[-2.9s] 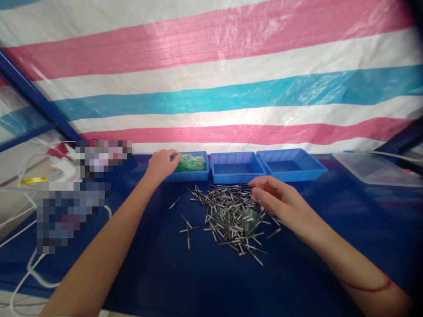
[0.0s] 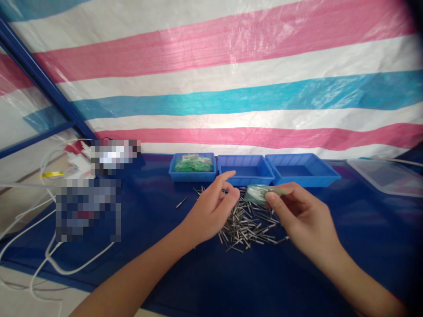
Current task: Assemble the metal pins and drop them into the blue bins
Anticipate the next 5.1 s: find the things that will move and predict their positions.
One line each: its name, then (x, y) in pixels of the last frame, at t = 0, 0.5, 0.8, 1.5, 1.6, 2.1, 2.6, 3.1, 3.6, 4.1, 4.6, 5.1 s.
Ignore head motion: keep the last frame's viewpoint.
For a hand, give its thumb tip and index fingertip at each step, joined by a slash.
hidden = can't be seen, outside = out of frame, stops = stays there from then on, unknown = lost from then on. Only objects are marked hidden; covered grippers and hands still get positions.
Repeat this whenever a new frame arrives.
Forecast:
small green plastic bag: (259, 194) (192, 159) (200, 163) stops
small green plastic bag: hidden hidden hidden hidden hidden hidden hidden hidden (245, 212) (253, 190) (239, 203) (248, 201)
left hand: (235, 192)/(240, 176) (192, 157)/(189, 155) (198, 161)/(196, 160) (244, 249)/(232, 215) (251, 261)/(238, 211) unknown
right hand: (266, 199)/(264, 198) (261, 206)/(256, 188) (260, 205)/(256, 188) (247, 213)/(249, 218) (246, 212)/(245, 216) (245, 211)/(243, 218) (245, 212)/(236, 213) (240, 211)/(232, 204) (247, 199)/(248, 196) (267, 191)/(260, 187) (248, 208)/(250, 190) (251, 210)/(247, 204)

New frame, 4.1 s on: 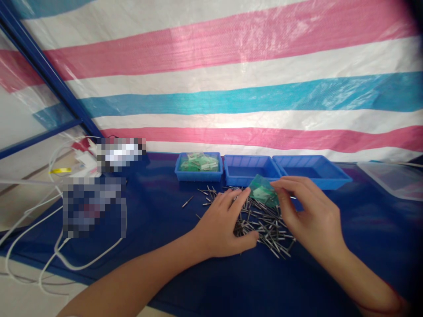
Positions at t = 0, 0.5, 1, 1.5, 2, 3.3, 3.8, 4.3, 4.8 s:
small green plastic bag: (264, 191) (249, 203) (258, 202) (210, 168) (196, 161) stops
left hand: (257, 238)/(252, 191) (250, 205)/(247, 205) (236, 189)/(242, 187) (212, 166)/(207, 160) (194, 161)/(190, 153) (216, 179)/(217, 177) (218, 180)/(220, 177) (227, 192)/(227, 179) (240, 250)/(240, 204)
right hand: (279, 192)/(271, 187) (259, 209)/(261, 191) (262, 211)/(257, 205) (262, 207)/(261, 193) (275, 196)/(277, 179) (259, 179)/(250, 175) (259, 185)/(247, 178) (273, 178)/(270, 163) (287, 187)/(285, 176)

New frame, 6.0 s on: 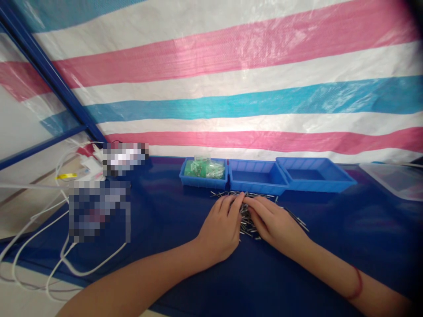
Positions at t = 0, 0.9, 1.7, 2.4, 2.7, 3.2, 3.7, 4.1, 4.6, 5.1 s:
left hand: (240, 216)/(245, 196) (255, 261)/(248, 209) unknown
right hand: (251, 213)/(239, 202) (271, 256)/(271, 216) (274, 243)/(270, 219) (285, 225)/(274, 218) (273, 209)/(265, 203) (264, 237)/(257, 207) (275, 237)/(269, 219) (291, 253)/(284, 256) (270, 207)/(268, 210) (262, 198)/(258, 202)

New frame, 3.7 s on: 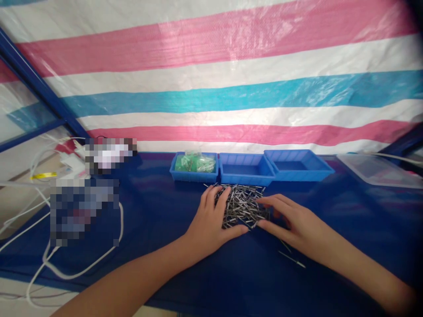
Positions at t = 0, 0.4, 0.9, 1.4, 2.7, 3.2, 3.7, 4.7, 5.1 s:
metal pin: hidden hidden hidden hidden (248, 198) (245, 197) (247, 194) (258, 170) (258, 170)
left hand: (247, 231)/(231, 191) (250, 237)/(231, 188) (259, 253)/(248, 240) (281, 253)/(279, 254) (247, 202)/(252, 191) (245, 197)/(241, 191) (244, 195)/(246, 194) (224, 195)/(224, 198) (228, 199)/(225, 198)
right hand: (263, 226)/(257, 209) (277, 239)/(270, 243) (258, 198)/(256, 201) (250, 190)/(247, 194) (252, 195)/(253, 213) (246, 202)/(247, 213) (250, 201)/(248, 199) (255, 189)/(252, 190) (252, 195)/(247, 199)

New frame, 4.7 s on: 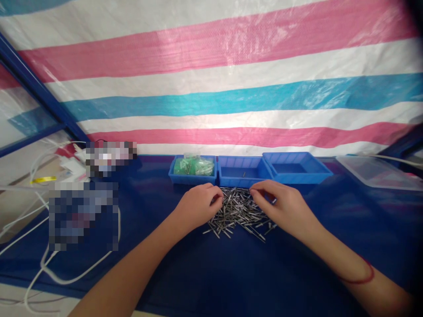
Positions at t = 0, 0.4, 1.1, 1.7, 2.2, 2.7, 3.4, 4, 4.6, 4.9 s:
metal pin: hidden hidden (240, 200) (243, 197) (246, 196) (254, 163) hidden hidden hidden hidden
left hand: (222, 198)/(222, 201) (226, 203)/(223, 201) (239, 200)/(240, 203) (241, 198)/(245, 198) (240, 198)/(243, 198) (223, 188)/(226, 186) (237, 199)/(232, 199) (239, 201)/(239, 200) (243, 203)/(240, 202) (247, 197)/(246, 197)
right hand: (252, 192)/(250, 194) (250, 199)/(246, 203) (246, 205)/(241, 211) (245, 205)/(241, 207) (250, 207)/(251, 201) (252, 166)/(251, 164) (249, 191)/(246, 183) (248, 195)/(244, 190) stops

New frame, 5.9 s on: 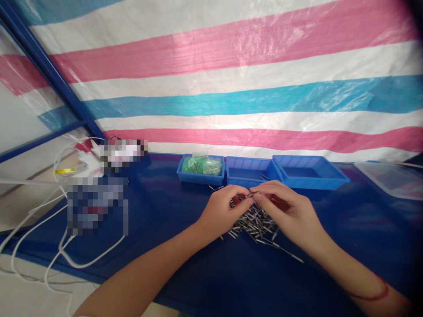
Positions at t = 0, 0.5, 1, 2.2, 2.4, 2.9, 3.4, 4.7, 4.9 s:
metal pin: (252, 194) (251, 180) (261, 173) hidden hidden hidden hidden hidden hidden
metal pin: hidden hidden hidden (239, 190) (243, 196) (249, 193) (253, 191) hidden hidden
left hand: (253, 200)/(252, 199) (245, 190)/(242, 184) (232, 197)/(233, 196) (238, 191)/(235, 193) (243, 193)/(243, 197) (249, 195)/(248, 197) (247, 194)/(249, 195) (225, 190)/(226, 190) (233, 190)/(231, 189)
right hand: (257, 198)/(250, 193) (256, 187)/(250, 191) (265, 176)/(257, 182) (246, 202)/(242, 196) (246, 202)/(241, 205) (248, 200)/(240, 201) (256, 199)/(254, 196) (261, 192)/(255, 189) (260, 194)/(253, 192)

